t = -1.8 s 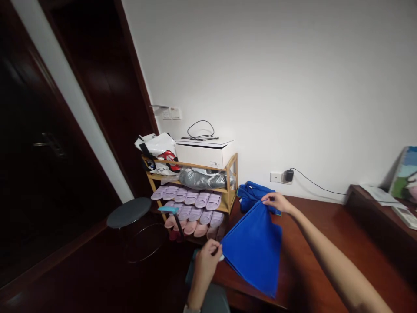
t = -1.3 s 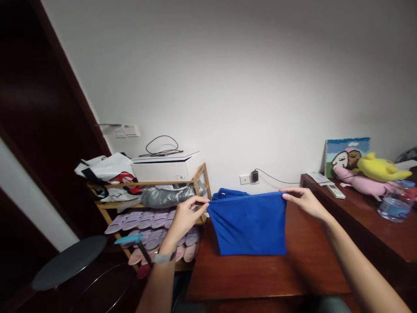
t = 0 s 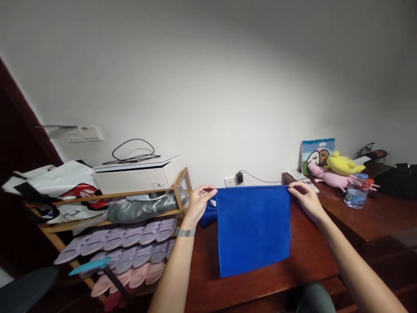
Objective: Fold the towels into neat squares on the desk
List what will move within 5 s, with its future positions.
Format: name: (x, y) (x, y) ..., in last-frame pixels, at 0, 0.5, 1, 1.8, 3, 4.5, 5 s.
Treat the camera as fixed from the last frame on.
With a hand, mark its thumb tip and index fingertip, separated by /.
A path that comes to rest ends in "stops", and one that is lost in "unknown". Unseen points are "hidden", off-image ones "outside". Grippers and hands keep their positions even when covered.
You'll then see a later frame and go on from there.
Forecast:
blue towel: (253, 228) (252, 208) (259, 231) (254, 219) (255, 224) (245, 230) (252, 246)
left hand: (217, 191)/(215, 188) (220, 207)/(222, 211) (221, 208)/(221, 205) (219, 199)/(220, 195) (229, 215)/(228, 216) (226, 241)/(217, 234) (232, 265)/(229, 251)
right hand: (290, 187)/(289, 187) (296, 205)/(289, 207) (292, 203)/(286, 198) (294, 197)/(286, 194) (268, 209)/(268, 212) (258, 259)/(262, 246) (265, 241)/(269, 232)

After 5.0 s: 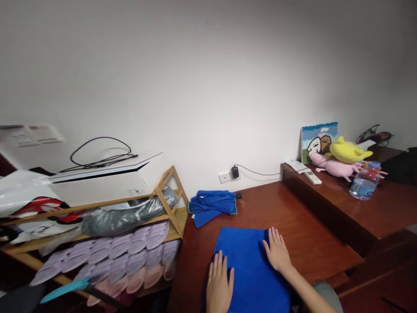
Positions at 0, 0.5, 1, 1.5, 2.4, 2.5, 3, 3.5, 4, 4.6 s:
blue towel: (250, 270) (251, 260) (248, 259) stops
left hand: (230, 269)/(227, 253) (239, 244)/(236, 232) (263, 228)/(263, 220) (227, 233)/(223, 224) (254, 230)/(250, 222) (236, 232)/(231, 224) (222, 237)/(218, 227) (265, 230)/(261, 220) (227, 235)/(221, 226) (250, 234)/(246, 221)
right hand: (264, 239)/(269, 228) (260, 231)/(262, 221) (263, 229)/(262, 220) (261, 228)/(264, 218) (262, 228)/(264, 218) (262, 228)/(264, 218) (263, 228)/(264, 219) (264, 230)/(264, 220) (263, 229)/(265, 219) (264, 233)/(265, 222)

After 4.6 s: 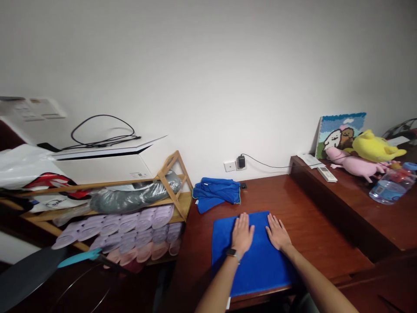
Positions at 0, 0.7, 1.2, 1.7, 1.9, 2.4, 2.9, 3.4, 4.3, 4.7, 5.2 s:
left hand: (252, 226)/(249, 213) (226, 237)/(220, 226) (244, 237)/(239, 223) (234, 250)/(226, 235) (226, 254)/(218, 239) (245, 252)/(239, 235) (246, 257)/(238, 241) (223, 261)/(217, 244) (226, 287)/(216, 265) (227, 285)/(215, 268) (270, 245)/(264, 229)
right hand: (267, 227)/(268, 216) (268, 227)/(269, 217) (270, 238)/(271, 226) (272, 239)/(272, 226) (271, 239)/(271, 226) (276, 254)/(275, 238) (276, 255)/(275, 239) (279, 266)/(278, 247) (280, 272)/(279, 252) (272, 239)/(273, 226) (270, 238)/(269, 225)

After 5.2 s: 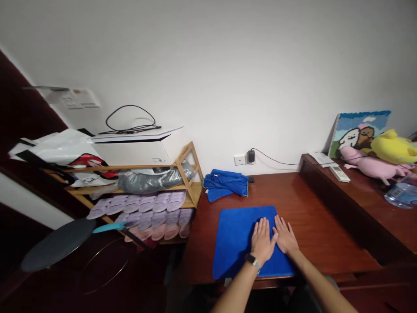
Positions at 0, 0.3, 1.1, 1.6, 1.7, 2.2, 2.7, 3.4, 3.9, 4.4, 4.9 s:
left hand: (274, 235)/(268, 220) (253, 225)/(246, 214) (228, 226)/(224, 215) (273, 216)/(269, 206) (263, 216)/(258, 205) (228, 214)/(223, 205) (233, 213)/(229, 203) (224, 216)/(220, 208) (224, 215)/(221, 206) (273, 234)/(268, 220) (220, 237)/(214, 223)
right hand: (274, 230)/(273, 218) (273, 228)/(274, 217) (269, 216)/(271, 208) (270, 220)/(268, 209) (269, 217)/(269, 208) (269, 217)/(270, 208) (266, 214)/(267, 205) (266, 214)/(268, 205) (273, 234)/(275, 222) (275, 236)/(274, 223) (276, 236)/(276, 223)

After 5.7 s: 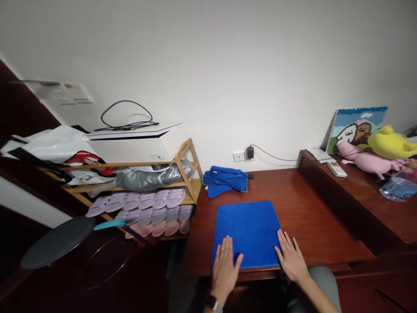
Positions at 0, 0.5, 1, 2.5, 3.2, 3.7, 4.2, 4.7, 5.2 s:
blue towel: (248, 234) (248, 234) (248, 235) (301, 223) (284, 158) (284, 179) (283, 185) stops
left hand: (239, 254)/(231, 236) (218, 277)/(226, 263) (210, 271)/(220, 261) (249, 198)/(247, 197) (261, 166)/(262, 165) (265, 197)/(270, 199) (242, 219)/(246, 213) (215, 227)/(217, 219) (215, 226)/(217, 218)
right hand: (275, 247)/(276, 232) (286, 273)/(278, 256) (294, 264)/(285, 256) (361, 205)/(351, 201) (318, 161)/(314, 161) (314, 196)/(308, 194) (294, 202)/(290, 200) (229, 179)/(228, 181) unknown

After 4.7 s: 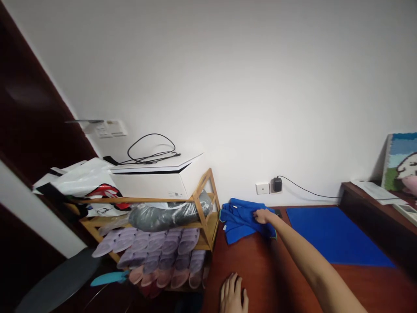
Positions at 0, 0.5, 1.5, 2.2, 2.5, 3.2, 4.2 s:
blue towel: (250, 215) (259, 227) outside outside outside outside hidden
left hand: (240, 290)/(243, 277) (240, 289)/(242, 275) (232, 270)/(234, 256) (222, 300)/(224, 284) outside outside outside

